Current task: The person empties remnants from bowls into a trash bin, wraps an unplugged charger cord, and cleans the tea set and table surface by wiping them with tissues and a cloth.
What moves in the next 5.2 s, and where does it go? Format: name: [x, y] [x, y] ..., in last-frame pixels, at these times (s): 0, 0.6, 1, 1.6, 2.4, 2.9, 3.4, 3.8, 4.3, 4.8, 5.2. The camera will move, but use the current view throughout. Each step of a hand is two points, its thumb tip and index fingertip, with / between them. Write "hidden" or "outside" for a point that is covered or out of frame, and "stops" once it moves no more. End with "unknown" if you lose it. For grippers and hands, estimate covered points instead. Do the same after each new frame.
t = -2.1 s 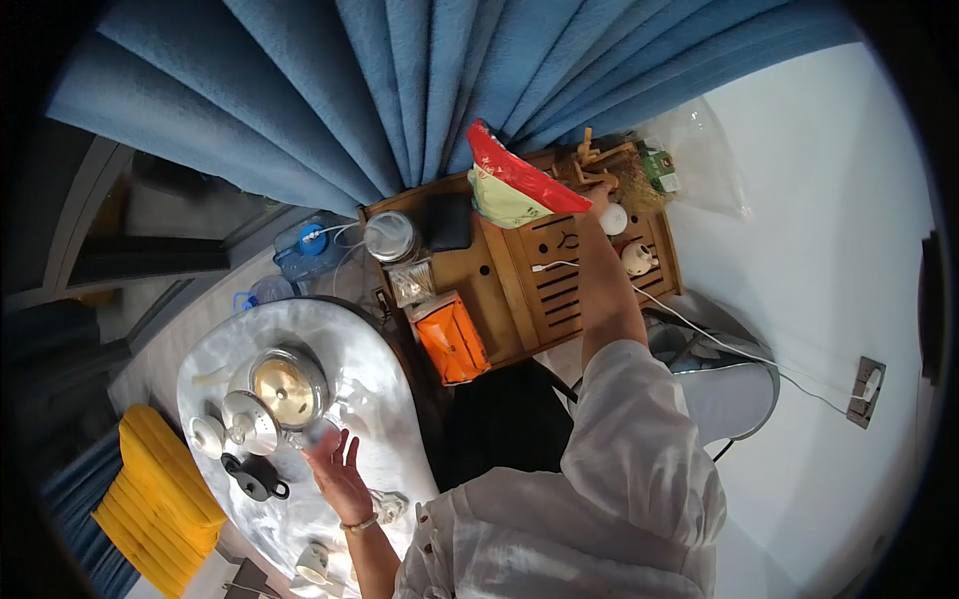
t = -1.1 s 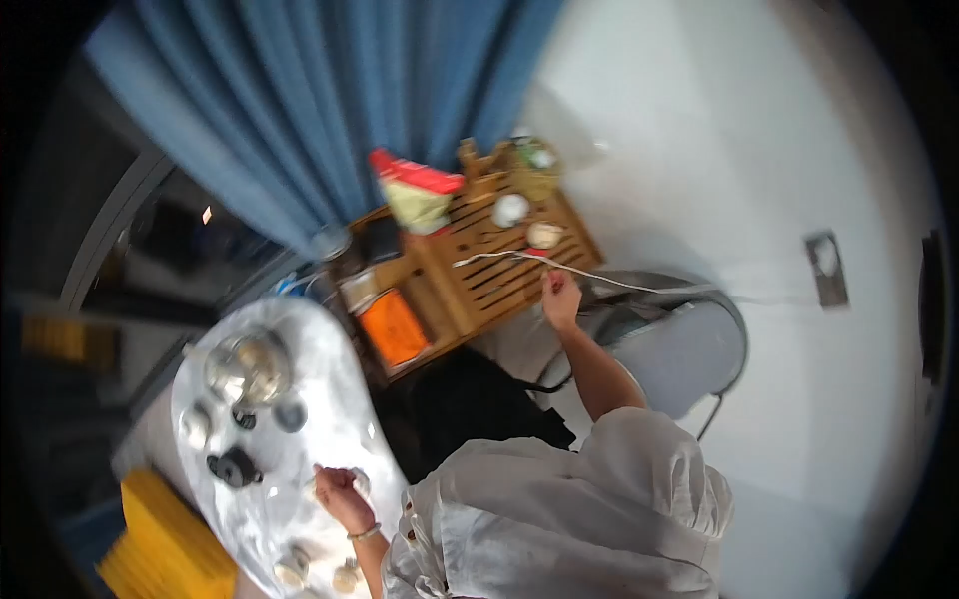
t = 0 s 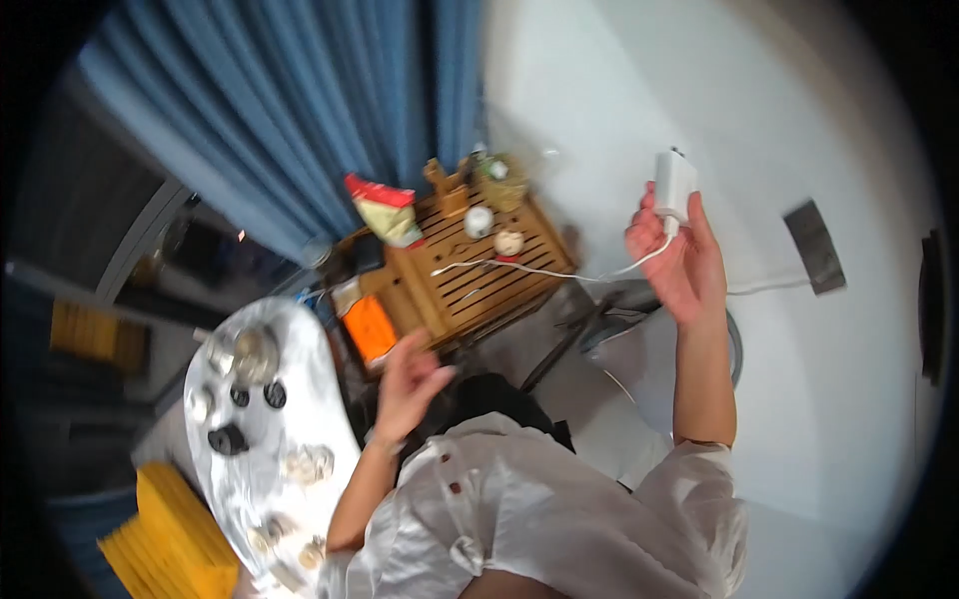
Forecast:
white charger with cable: [674, 186] [499, 256] [469, 220] [445, 261] [391, 320] [386, 334] [369, 309] [384, 297] [378, 309] [396, 308] [388, 312]
small white lidded jar: [478, 222] [478, 222] [478, 222] [478, 222] [478, 224] [427, 208] stops
cream and red figurine: [509, 244] [509, 244] [509, 244] [509, 244] [509, 244] [509, 244] [494, 224] [482, 209] [474, 205] [482, 212] [474, 199]
left hand: [449, 377]/[424, 332] [381, 258]/[388, 272] [348, 311]/[351, 317] [412, 288]/[417, 292] [386, 301]/[392, 309] [384, 316]/[390, 324] [361, 290]/[371, 299] [377, 281]/[387, 292] [368, 294]/[381, 304] [388, 290]/[398, 301] [378, 293]/[392, 305]
right hand: [698, 194]/[651, 186] [519, 254]/[490, 275] [484, 214]/[463, 218] [431, 265]/[433, 248] [463, 237]/[486, 210] [418, 218]/[440, 200] [472, 223]/[489, 202] [469, 211]/[487, 198] [464, 215]/[478, 195] [470, 216]/[498, 218] [470, 210]/[494, 214]

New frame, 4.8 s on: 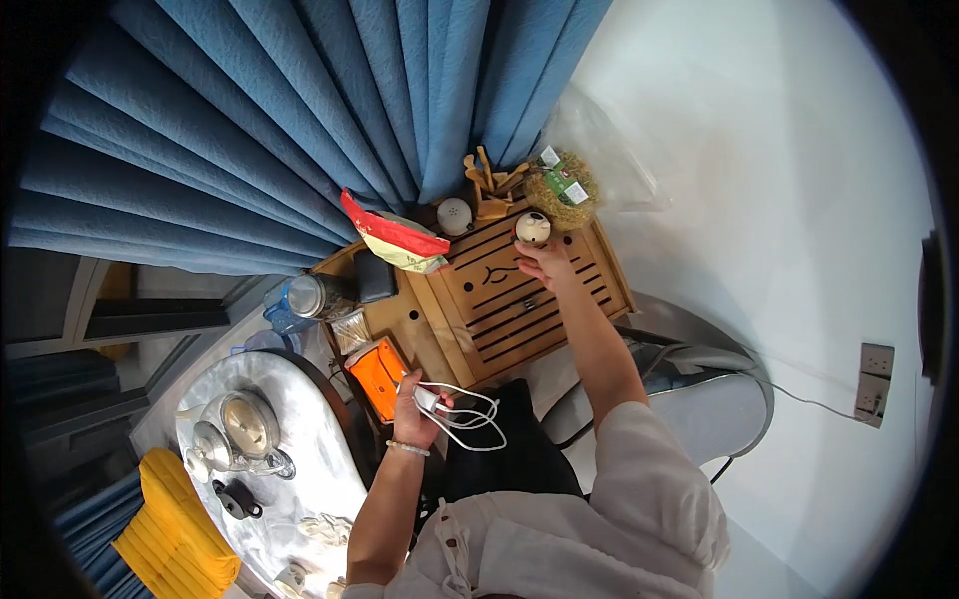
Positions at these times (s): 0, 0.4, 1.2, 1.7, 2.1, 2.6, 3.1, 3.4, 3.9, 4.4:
white charger with cable: [427, 400] [416, 401] [418, 403] [466, 436] [515, 465] [469, 447] [426, 455] [470, 476] [400, 494] [404, 517]
clear bag of yellow dried herbs: [563, 187] [563, 187] [567, 192] [847, 450] hidden hidden hidden hidden hidden hidden
left hand: [414, 370]/[427, 383] [400, 372]/[418, 386] [394, 379]/[409, 387] [440, 380]/[464, 389] [513, 441]/[530, 453] [454, 424]/[480, 428] [440, 451]/[447, 438] [474, 465]/[486, 456] [419, 490]/[413, 490] [415, 511]/[416, 516]
right hand: [518, 240]/[549, 236] [520, 234]/[547, 232] [598, 206]/[602, 195] unknown

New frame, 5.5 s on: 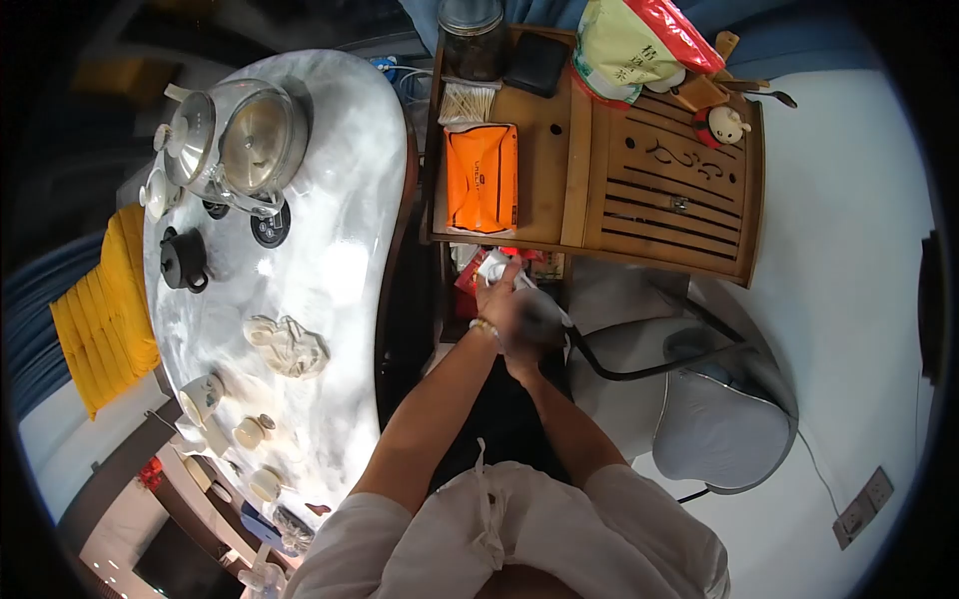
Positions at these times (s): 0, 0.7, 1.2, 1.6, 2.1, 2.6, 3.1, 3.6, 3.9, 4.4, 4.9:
wooden drawer: [506, 302] [509, 306] [500, 269] hidden hidden hidden hidden hidden hidden hidden hidden
orange tissue pack: [481, 178] [481, 178] [481, 178] [480, 176] [580, 114] [562, 121] stops
beige wiping cloth: [286, 344] [286, 344] [286, 344] [286, 344] [286, 344] [286, 344] [246, 335] [216, 327] [168, 283] [183, 372] [270, 406]
white handled cup with strainer: [201, 395] [201, 395] [201, 395] [201, 395] [201, 395] [201, 395] [201, 395] [201, 395] [204, 399] [194, 468] [188, 442]
left hand: [515, 259]/[506, 266] [518, 278]/[520, 248] [502, 301]/[492, 270] [506, 225]/[435, 186] [577, 141]/[546, 115] [343, 452]/[324, 450] [244, 459]/[208, 481] [209, 416]/[176, 413] [204, 415]/[180, 410] [189, 467]/[175, 474] [186, 446]/[171, 452]
right hand: [499, 335]/[501, 331] [493, 349]/[495, 348] [488, 279]/[485, 275] [490, 281]/[491, 279] [583, 190]/[590, 173] [277, 374]/[239, 349] unknown

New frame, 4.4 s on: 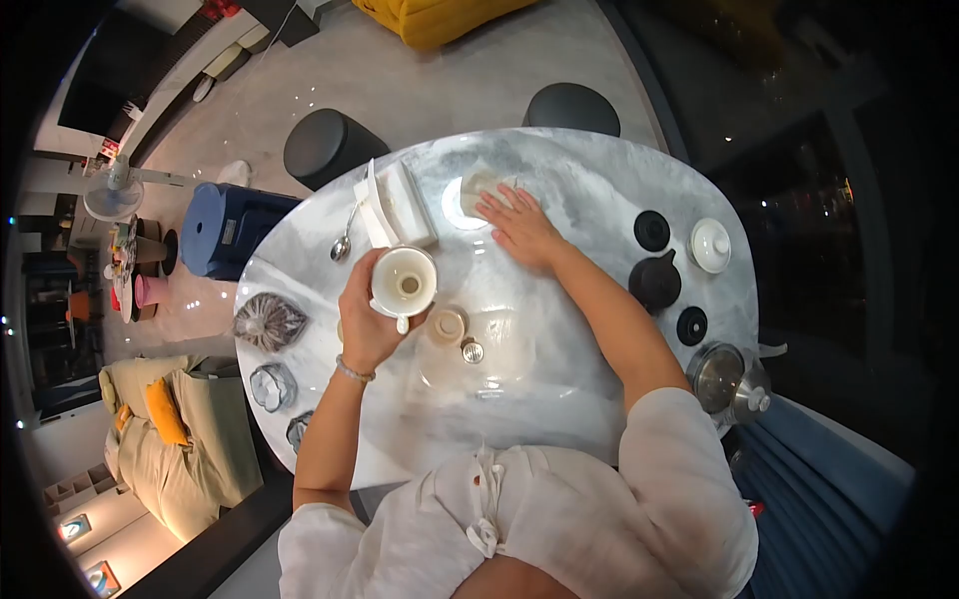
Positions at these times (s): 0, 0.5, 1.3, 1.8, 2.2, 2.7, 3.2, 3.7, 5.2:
beige wiping cloth: [487, 195] [507, 373] [610, 396] [552, 309] [475, 135] [449, 257] [472, 173] [488, 261] [413, 304]
white handled cup with strainer: [403, 282] [455, 285] [626, 251] [635, 248] stops
white tissue box: [394, 207] [394, 207] [394, 207] [394, 207] [391, 205] [301, 232] [319, 258] [423, 198] [585, 205]
small cream ceramic holder: [447, 325] [447, 325] [447, 325] [447, 325] [447, 325] [447, 325] [447, 325] [447, 325] [376, 400]
left hand: [428, 303]/[387, 253] [476, 315]/[440, 262] [625, 276]/[627, 224] [524, 250]/[465, 209] [424, 231]/[355, 225] [323, 263]/[274, 267] [349, 305]/[287, 294] [443, 250]/[377, 222] [394, 408]/[356, 391]
right hand: [496, 233]/[482, 206] [518, 405]/[502, 383] [583, 434]/[599, 410] [528, 349]/[542, 311] [469, 170]/[467, 143] [469, 282]/[449, 269] [469, 206]/[469, 179] [498, 303]/[482, 278] [428, 339]/[407, 318]

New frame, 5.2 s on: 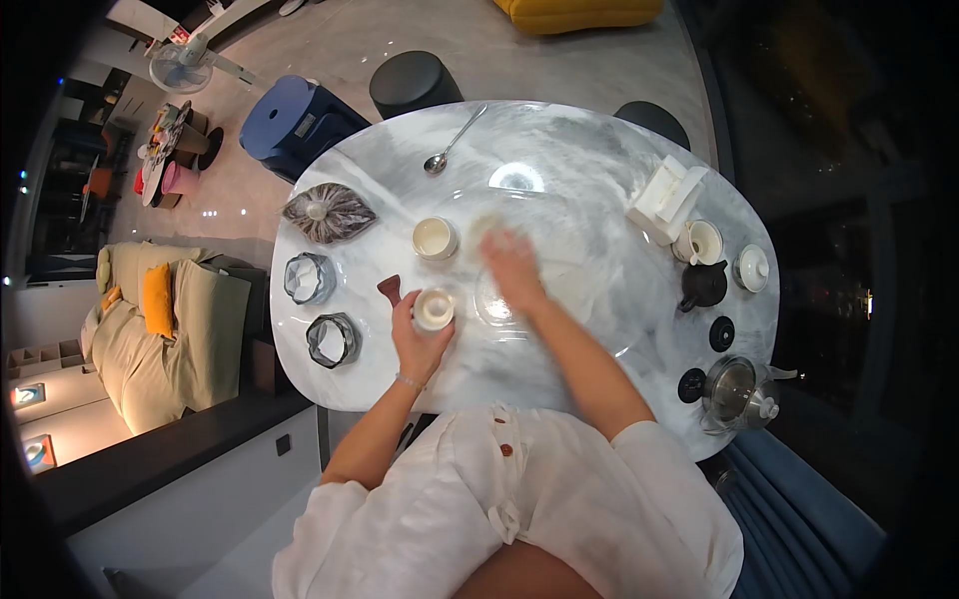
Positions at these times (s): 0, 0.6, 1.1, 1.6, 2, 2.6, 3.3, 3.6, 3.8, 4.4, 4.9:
beige wiping cloth: [490, 235] [512, 257] [653, 378] [628, 393] [639, 390] [633, 391] [525, 279] [542, 166] [550, 140] [358, 185] [505, 156]
small cream ceramic holder: [433, 310] [436, 327] [637, 281] [646, 276] stops
cream ceramic cup: [435, 238] [435, 238] [435, 238] [435, 238] [457, 238] [627, 237] stops
metal spoon: [450, 147] [450, 147] [450, 147] [450, 147] [450, 147] [450, 147] [468, 133] [390, 124] [315, 176] [242, 181] hidden
clear bag of dark tea leaves: [328, 213] [328, 213] [328, 213] [328, 213] [328, 213] [328, 213] [328, 213] [328, 213] [343, 213] [284, 210] [233, 300]
left hand: [452, 321]/[419, 293] [454, 340]/[422, 310] [634, 300]/[637, 258] [530, 258]/[457, 236] [485, 249]/[444, 226] [630, 264]/[616, 216] [457, 141]/[455, 140] [383, 146]/[377, 145] [318, 206]/[304, 192] [247, 209]/[241, 204] [203, 298]/[196, 299]
right hand: [497, 270]/[483, 244] [516, 289]/[505, 266] [632, 398]/[642, 374] [610, 415]/[621, 393] [630, 382]/[660, 361] [617, 415]/[642, 394] [533, 269]/[526, 240] [551, 159]/[560, 137] [551, 129]/[567, 114] [361, 198]/[344, 181] [509, 127]/[500, 110]

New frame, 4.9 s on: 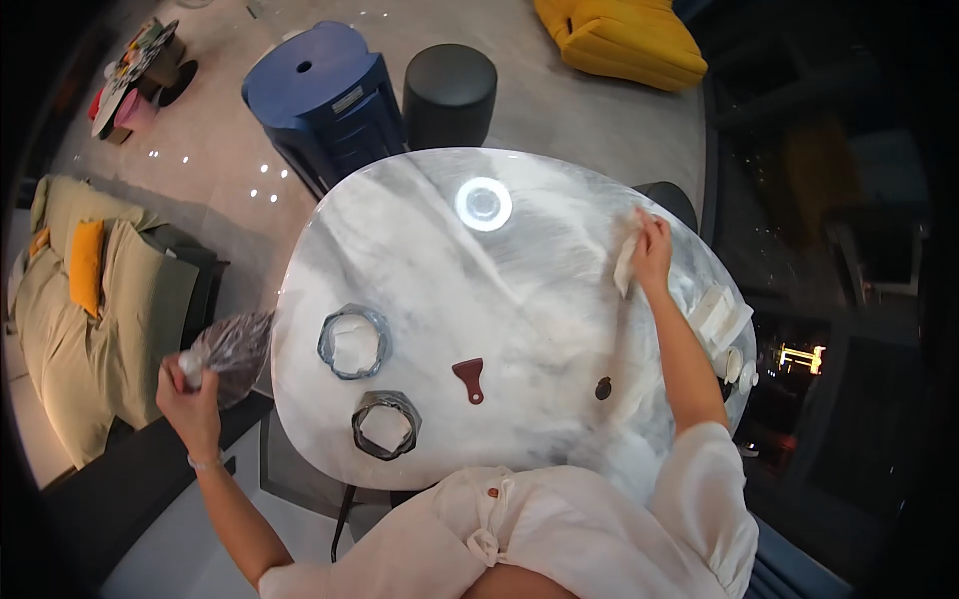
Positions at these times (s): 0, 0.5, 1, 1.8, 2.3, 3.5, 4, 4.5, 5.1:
beige wiping cloth: [628, 261] [474, 245] [541, 274] [458, 265] [623, 265] [553, 424] [540, 416] [624, 498] [620, 491]
metal spoon: hidden hidden hidden hidden [467, 164] [533, 302] [689, 361] [703, 531] [666, 538]
clear bag of dark tea leaves: [231, 356] [236, 348] [249, 320] [246, 321] [467, 246] [496, 250] [596, 353] [660, 501] [637, 529]
left hand: [199, 370]/[186, 371] [206, 372]/[196, 384] [222, 333]/[207, 349] [218, 333]/[205, 334] [478, 239]/[447, 232] [519, 330]/[507, 328] [639, 396]/[657, 381] [686, 523]/[693, 521] [646, 540]/[648, 533]
right hand: [642, 233]/[639, 211] [475, 269]/[468, 246] [537, 289]/[536, 268] [463, 287]/[442, 276] [604, 281]/[603, 251] [548, 429]/[527, 415] [521, 434]/[511, 422] [615, 488]/[619, 484] [592, 547]/[589, 545]

